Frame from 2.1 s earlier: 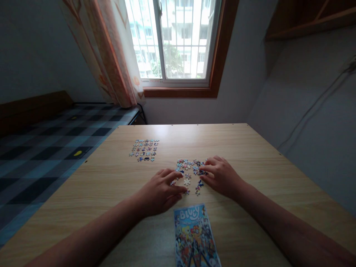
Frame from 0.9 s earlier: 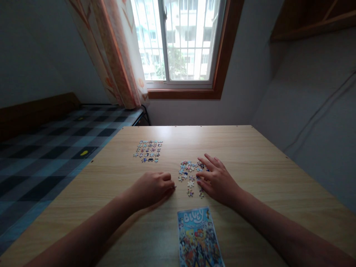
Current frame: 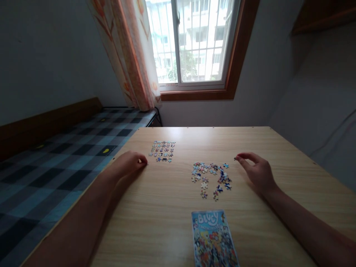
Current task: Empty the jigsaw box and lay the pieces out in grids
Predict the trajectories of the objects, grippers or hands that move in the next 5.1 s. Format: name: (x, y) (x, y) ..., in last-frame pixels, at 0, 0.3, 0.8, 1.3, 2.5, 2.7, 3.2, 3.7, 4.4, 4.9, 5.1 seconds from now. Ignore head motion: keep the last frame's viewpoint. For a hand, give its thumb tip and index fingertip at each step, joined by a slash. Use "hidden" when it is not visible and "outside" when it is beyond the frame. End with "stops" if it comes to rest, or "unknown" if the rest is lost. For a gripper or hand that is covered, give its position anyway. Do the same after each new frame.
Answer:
small jigsaw piece: (236, 159) (234, 161) (233, 161) (206, 193) (150, 166) (151, 164) (152, 162) (152, 161) (152, 160) stops
left hand: (145, 164)/(147, 165) (146, 161)/(149, 162) (148, 158)/(148, 158) (205, 198)/(205, 193) (144, 169)/(149, 167) (145, 173)/(151, 169) (147, 169)/(152, 167) (149, 168)/(153, 165) (149, 167)/(153, 163) (179, 178)/(172, 183) (186, 184)/(178, 188)
right hand: (237, 157)/(238, 157) (235, 159)/(234, 158) (235, 159)/(234, 158) (213, 192)/(210, 193) (226, 177)/(223, 176) (225, 177)/(221, 176) (224, 178)/(221, 178) (224, 181)/(219, 180) (225, 179)/(220, 179) (235, 162)/(230, 156) (233, 164)/(227, 158)

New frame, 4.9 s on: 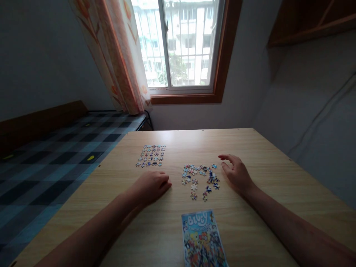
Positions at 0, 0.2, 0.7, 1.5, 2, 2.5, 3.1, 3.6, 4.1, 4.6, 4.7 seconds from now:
small purple jigsaw piece: hidden hidden hidden hidden hidden hidden hidden (211, 174) (206, 182) (198, 189) (192, 182)
left hand: (170, 183)/(163, 188) (177, 188)/(169, 193) (179, 182)/(172, 189) (181, 177)/(174, 183) (181, 180)/(173, 184) (182, 182)/(175, 186) (182, 182)/(175, 185) (182, 182)/(175, 185) (196, 191)/(196, 183) (197, 193)/(198, 192) (189, 184)/(190, 184)
right hand: (223, 163)/(219, 158) (222, 166)/(216, 160) (222, 168)/(213, 162) (219, 169)/(214, 165) (222, 178)/(220, 181) (219, 179)/(212, 181) (212, 178)/(206, 178) (212, 176)/(211, 175) (209, 183)/(206, 185) (203, 193)/(201, 193) (206, 188)/(203, 187)

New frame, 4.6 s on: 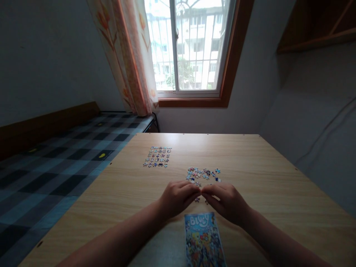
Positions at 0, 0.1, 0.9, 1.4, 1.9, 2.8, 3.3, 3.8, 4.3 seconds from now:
small purple jigsaw piece: (201, 191) (195, 184) (144, 151) (146, 148) (148, 148) stops
left hand: (200, 194)/(201, 194) (193, 185)/(194, 185) (141, 151)/(143, 151) (146, 149)/(146, 150) (147, 148)/(148, 148) (147, 147)/(148, 146) (148, 148)/(148, 148) (141, 143)/(142, 143) (137, 146)/(137, 147)
right hand: (205, 195)/(203, 195) (209, 191)/(206, 189) (219, 178)/(214, 176) (222, 176)/(217, 174) (219, 176)/(214, 175) (226, 166)/(223, 165) (226, 165)/(223, 164) (229, 163)/(227, 159) (236, 171)/(234, 169)

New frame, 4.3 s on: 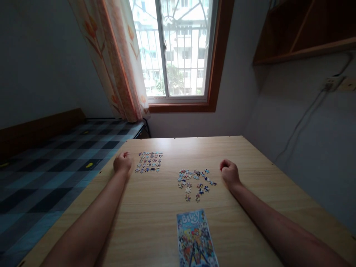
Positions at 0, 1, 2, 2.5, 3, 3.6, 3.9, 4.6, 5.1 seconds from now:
small blue jigsaw piece: (206, 171) (207, 171) (201, 146) stops
small pale jigsaw piece: hidden hidden hidden hidden (187, 171) (208, 151) (207, 149) stops
left hand: (128, 154)/(128, 154) (157, 158)/(158, 156) (180, 177)/(169, 184) (180, 177)/(170, 185) (179, 177)/(184, 173) (177, 175)/(182, 170) stops
right hand: (223, 171)/(221, 169) (215, 171)/(208, 170) (201, 151)/(202, 144) (198, 152)/(201, 144) (187, 173)/(189, 166) (208, 152)/(208, 152) (209, 147)/(207, 147) (201, 152)/(200, 148) (205, 149)/(204, 146)

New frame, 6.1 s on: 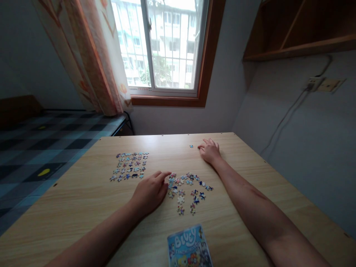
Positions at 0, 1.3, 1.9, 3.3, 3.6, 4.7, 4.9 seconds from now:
small pinkish jigsaw piece: (174, 175) (174, 175) (185, 159) (199, 147) stops
small jigsaw piece: hidden hidden hidden hidden hidden (175, 175) (182, 166)
left hand: (166, 182)/(172, 175) (165, 184)/(172, 182) (165, 183)/(170, 182) (164, 182)/(170, 177) (164, 182)/(170, 177) (164, 183)/(168, 181) (164, 183)/(169, 180)
right hand: (200, 149)/(198, 148) (175, 175)/(172, 171) (187, 161)/(185, 161) (203, 147)/(200, 144) (200, 149)/(198, 149) (178, 175)/(175, 177) (184, 167)/(183, 167)

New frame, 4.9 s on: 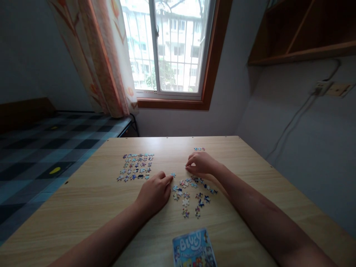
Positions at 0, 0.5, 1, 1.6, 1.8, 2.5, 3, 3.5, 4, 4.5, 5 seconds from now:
small jigsaw piece: (186, 168) (210, 151) (208, 149) stops
small light blue jigsaw piece: (174, 175) (174, 175) (174, 175) (174, 175) (174, 175) (187, 166) (210, 153) (210, 149) stops
right hand: (188, 169)/(187, 169) (211, 151)/(209, 152) (208, 150)/(206, 151) (207, 149)/(204, 149) (192, 158)/(190, 158) (189, 166)/(189, 167) (212, 154)/(208, 154) (212, 150)/(211, 150) (211, 150)/(209, 149) (202, 151)/(200, 152) (183, 184)/(178, 184)

